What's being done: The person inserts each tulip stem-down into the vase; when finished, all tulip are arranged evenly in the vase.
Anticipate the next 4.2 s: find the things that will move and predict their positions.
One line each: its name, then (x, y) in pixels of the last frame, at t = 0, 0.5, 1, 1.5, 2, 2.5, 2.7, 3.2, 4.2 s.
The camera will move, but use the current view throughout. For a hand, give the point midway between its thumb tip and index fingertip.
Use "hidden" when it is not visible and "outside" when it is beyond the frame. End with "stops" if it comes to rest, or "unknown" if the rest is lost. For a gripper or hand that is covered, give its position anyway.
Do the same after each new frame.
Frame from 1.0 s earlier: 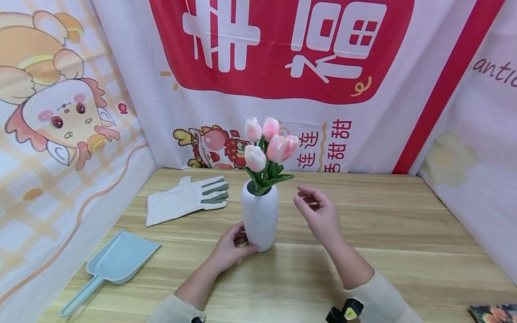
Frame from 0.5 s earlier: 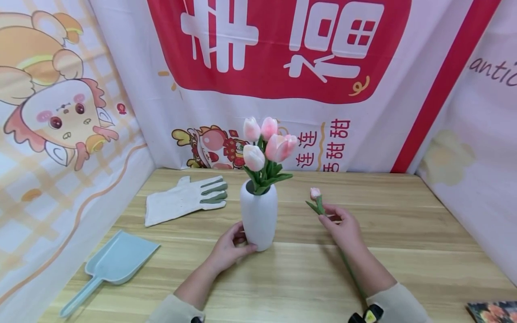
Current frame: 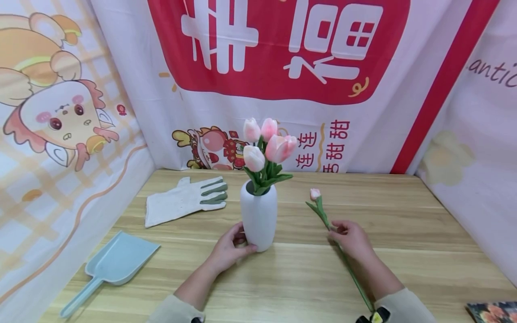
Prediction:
pink tulip with green stem: (334, 238) (334, 237) (340, 229) (348, 204) (362, 187) (369, 175) (374, 172) (367, 161) (291, 161)
right hand: (326, 228) (327, 233) (334, 220) (342, 205) (351, 186) (352, 173) (350, 170) (328, 169) (272, 180)

